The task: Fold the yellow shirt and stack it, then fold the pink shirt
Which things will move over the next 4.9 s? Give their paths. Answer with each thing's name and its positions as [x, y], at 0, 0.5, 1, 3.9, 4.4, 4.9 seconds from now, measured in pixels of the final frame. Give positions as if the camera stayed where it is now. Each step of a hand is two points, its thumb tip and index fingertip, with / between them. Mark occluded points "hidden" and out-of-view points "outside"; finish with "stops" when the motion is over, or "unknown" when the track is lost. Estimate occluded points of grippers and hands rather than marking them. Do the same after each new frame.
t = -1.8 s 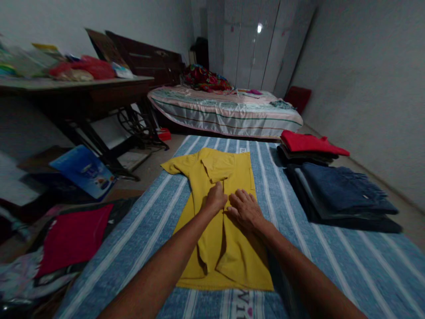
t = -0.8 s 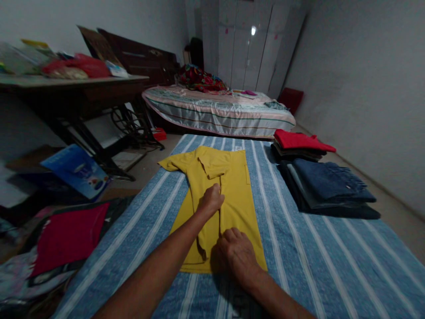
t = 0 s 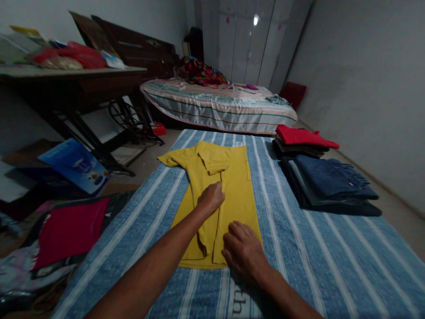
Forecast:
yellow shirt: [217, 197] [216, 202] [213, 196] [218, 177] stops
left hand: [221, 194]/[220, 191] [233, 195]/[233, 184] [230, 201]/[226, 186] [200, 154]/[204, 151] [206, 148]/[207, 149] [206, 143]/[206, 144]
right hand: [227, 247]/[226, 242] [236, 217]/[235, 207] [232, 210]/[231, 199] [235, 151]/[235, 148] [236, 151]/[236, 153] [240, 151]/[241, 154]

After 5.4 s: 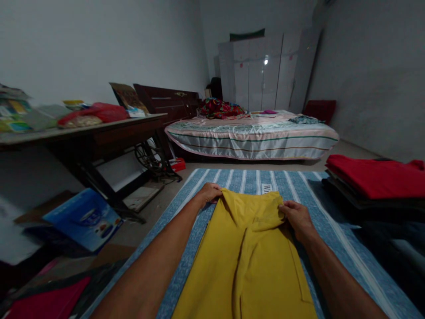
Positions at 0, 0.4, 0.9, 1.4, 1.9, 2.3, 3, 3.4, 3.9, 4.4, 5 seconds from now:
left hand: [222, 196]/[223, 192] [223, 193]/[222, 188] [222, 191]/[220, 187] [222, 190]/[222, 189] [219, 189]/[221, 187] [217, 192]/[219, 193] [220, 184]/[219, 190] [223, 190]/[221, 188] [222, 187]/[219, 183] [223, 188]/[222, 180] [233, 217]/[226, 204]
right hand: [279, 207]/[281, 210] [279, 207]/[281, 210] [278, 208]/[279, 210] [278, 208]/[280, 210] [278, 208]/[280, 211] [278, 208]/[280, 210] [279, 206]/[280, 207] [281, 208]/[282, 209] [282, 206]/[284, 205] [287, 216]/[286, 212] [284, 213]/[290, 217]

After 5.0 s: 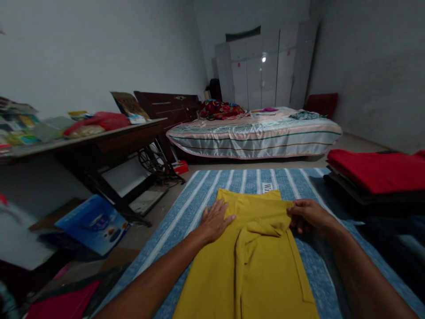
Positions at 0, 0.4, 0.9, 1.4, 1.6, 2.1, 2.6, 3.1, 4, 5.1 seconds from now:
left hand: [233, 217]/[227, 204] [232, 205]/[224, 197] [233, 205]/[227, 195] [246, 214]/[243, 215] [257, 225]/[250, 218] [264, 239]/[262, 230] [255, 244]/[263, 247] [266, 277]/[268, 282] [281, 247]/[272, 218] [292, 255]/[274, 214]

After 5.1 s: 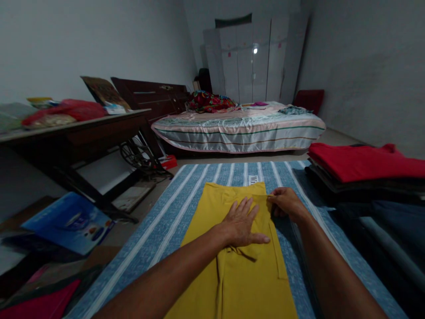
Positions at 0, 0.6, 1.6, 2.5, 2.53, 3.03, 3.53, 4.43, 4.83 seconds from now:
yellow shirt: [233, 245] [233, 244] [231, 244] [230, 246] [230, 246] [231, 247] [232, 255] outside outside
left hand: [271, 243]/[257, 206] [261, 223]/[250, 198] [246, 210]/[249, 198] [227, 195]/[226, 190] [225, 195]/[224, 190] [227, 195]/[219, 187] [226, 209]/[221, 202] outside outside
right hand: [269, 200]/[270, 200] [255, 203]/[255, 201] [246, 212]/[245, 216] [247, 197]/[244, 195] [243, 201]/[240, 197] [229, 221]/[237, 202] [231, 223]/[237, 203] [226, 258]/[231, 242] [237, 255]/[230, 239]

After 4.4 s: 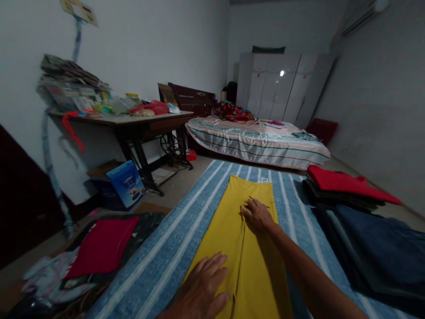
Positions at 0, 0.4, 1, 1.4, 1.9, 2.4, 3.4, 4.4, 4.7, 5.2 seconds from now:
yellow shirt: [240, 236] [242, 237] [243, 226] [244, 225] [244, 225] [244, 225] [244, 223] stops
left hand: [220, 296]/[228, 273] [230, 263]/[234, 247] [241, 216]/[244, 212] [243, 217]/[245, 212] [245, 217]/[247, 209] [246, 220]/[247, 212] [244, 206]/[247, 209] [240, 209]/[243, 212] [242, 205]/[242, 210] [244, 205]/[245, 209]
right hand: [245, 210]/[246, 205] [251, 209]/[247, 203] [252, 204]/[250, 205] [251, 205]/[249, 206] [252, 204]/[251, 207] [250, 204]/[249, 209] [249, 210]/[249, 210] [256, 212]/[253, 215] stops

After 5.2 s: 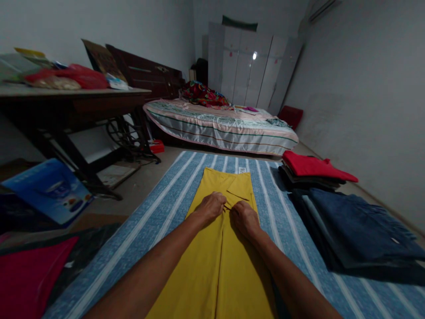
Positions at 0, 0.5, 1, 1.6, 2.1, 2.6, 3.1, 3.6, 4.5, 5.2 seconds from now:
yellow shirt: [220, 225] [220, 225] [221, 227] [221, 233] [221, 235] [223, 227] stops
left hand: [221, 206]/[222, 210] [216, 210]/[219, 213] [217, 216]/[223, 214] [212, 220]/[221, 211] [213, 214]/[221, 208] [219, 216]/[226, 210] stops
right hand: [235, 211]/[233, 215] [234, 213]/[233, 218] [226, 222]/[228, 208] [233, 228]/[235, 215] [252, 248]/[251, 250] [245, 213]/[242, 215] [247, 213]/[243, 215] [241, 216]/[238, 217] [242, 213]/[241, 218] [232, 218]/[230, 209]

